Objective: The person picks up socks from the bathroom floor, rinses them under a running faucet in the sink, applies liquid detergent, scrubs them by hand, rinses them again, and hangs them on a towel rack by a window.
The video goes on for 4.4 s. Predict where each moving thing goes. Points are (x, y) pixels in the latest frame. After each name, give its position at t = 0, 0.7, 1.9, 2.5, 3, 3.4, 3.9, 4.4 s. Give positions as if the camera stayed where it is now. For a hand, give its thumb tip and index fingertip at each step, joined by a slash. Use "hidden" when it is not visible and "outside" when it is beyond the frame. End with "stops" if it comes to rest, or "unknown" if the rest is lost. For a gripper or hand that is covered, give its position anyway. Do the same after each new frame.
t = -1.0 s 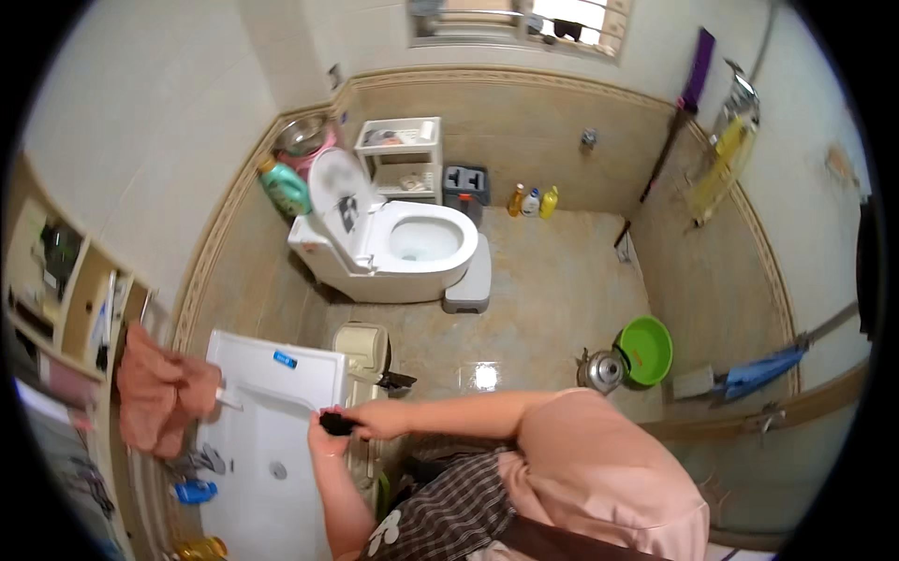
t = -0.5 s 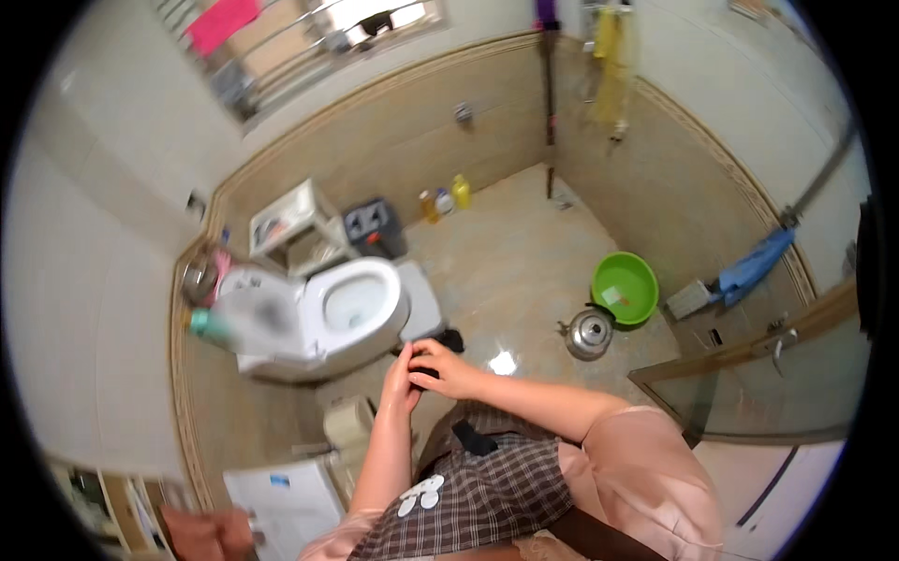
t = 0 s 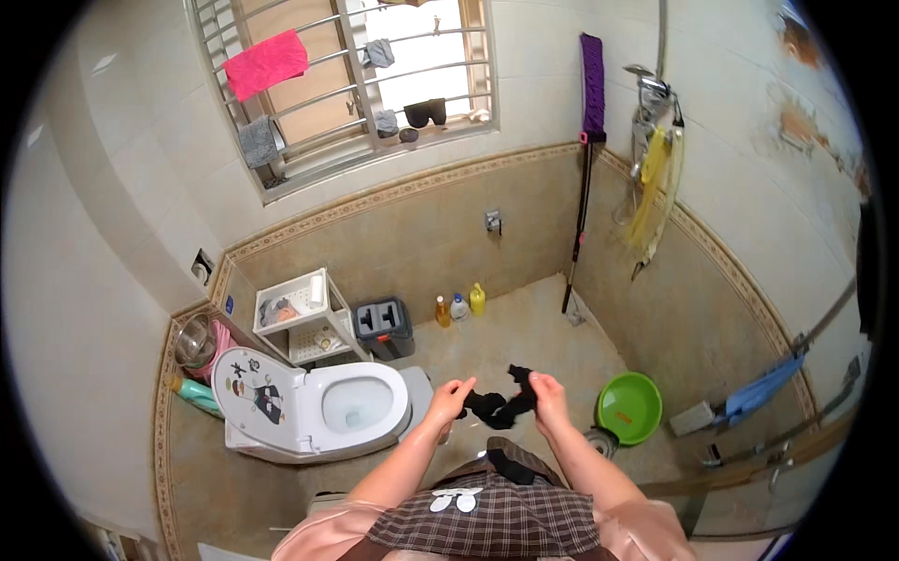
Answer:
black sock: (521, 394) (514, 252) (458, 133) (471, 88) stops
black sock: (485, 407) (508, 256) (461, 131) (452, 107) (450, 95) (447, 108) (447, 114) (453, 116)
left hand: (472, 377)/(472, 389) (509, 234)/(507, 241) (458, 121)/(452, 121) (452, 96)/(446, 94) (446, 101)/(445, 93) (450, 107)/(448, 107) (445, 106)/(443, 105) (444, 115)/(446, 116)
right hand: (532, 372)/(526, 375) (521, 229)/(513, 234) (463, 106)/(464, 108) (468, 66)/(471, 63) (457, 94)/(455, 93) (455, 90)/(450, 93) (451, 110)/(448, 111) (453, 102)/(453, 105)

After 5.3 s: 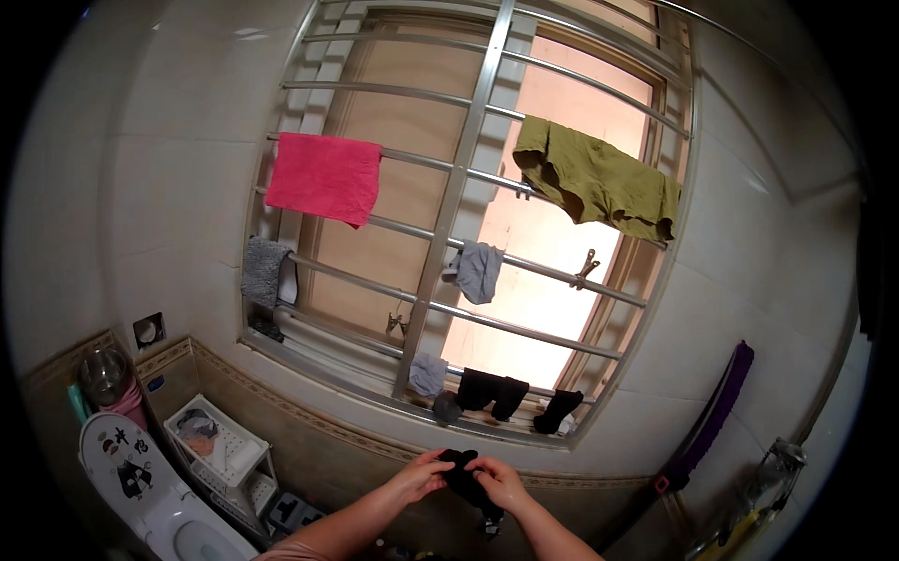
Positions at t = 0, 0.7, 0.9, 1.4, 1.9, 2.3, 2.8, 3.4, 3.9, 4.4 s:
black sock: (466, 481) (458, 469) (445, 478) (456, 469) (467, 465) (529, 409) (537, 398) (553, 395) (565, 404) (565, 404)
left hand: (449, 459)/(450, 449) (430, 449)/(430, 449) (416, 448)/(413, 439) (436, 451)/(442, 453) (444, 434)/(447, 428) (485, 417)/(486, 407) (511, 391)/(516, 376) (461, 468)/(466, 456) outside outside
right hand: (476, 471)/(468, 464) (469, 462)/(456, 456) (459, 473)/(443, 463) (466, 456)/(456, 443) (492, 449)/(484, 437) (544, 389)/(541, 374) (549, 379)/(551, 373) (549, 403)/(548, 397) (465, 516)/(459, 513) unknown

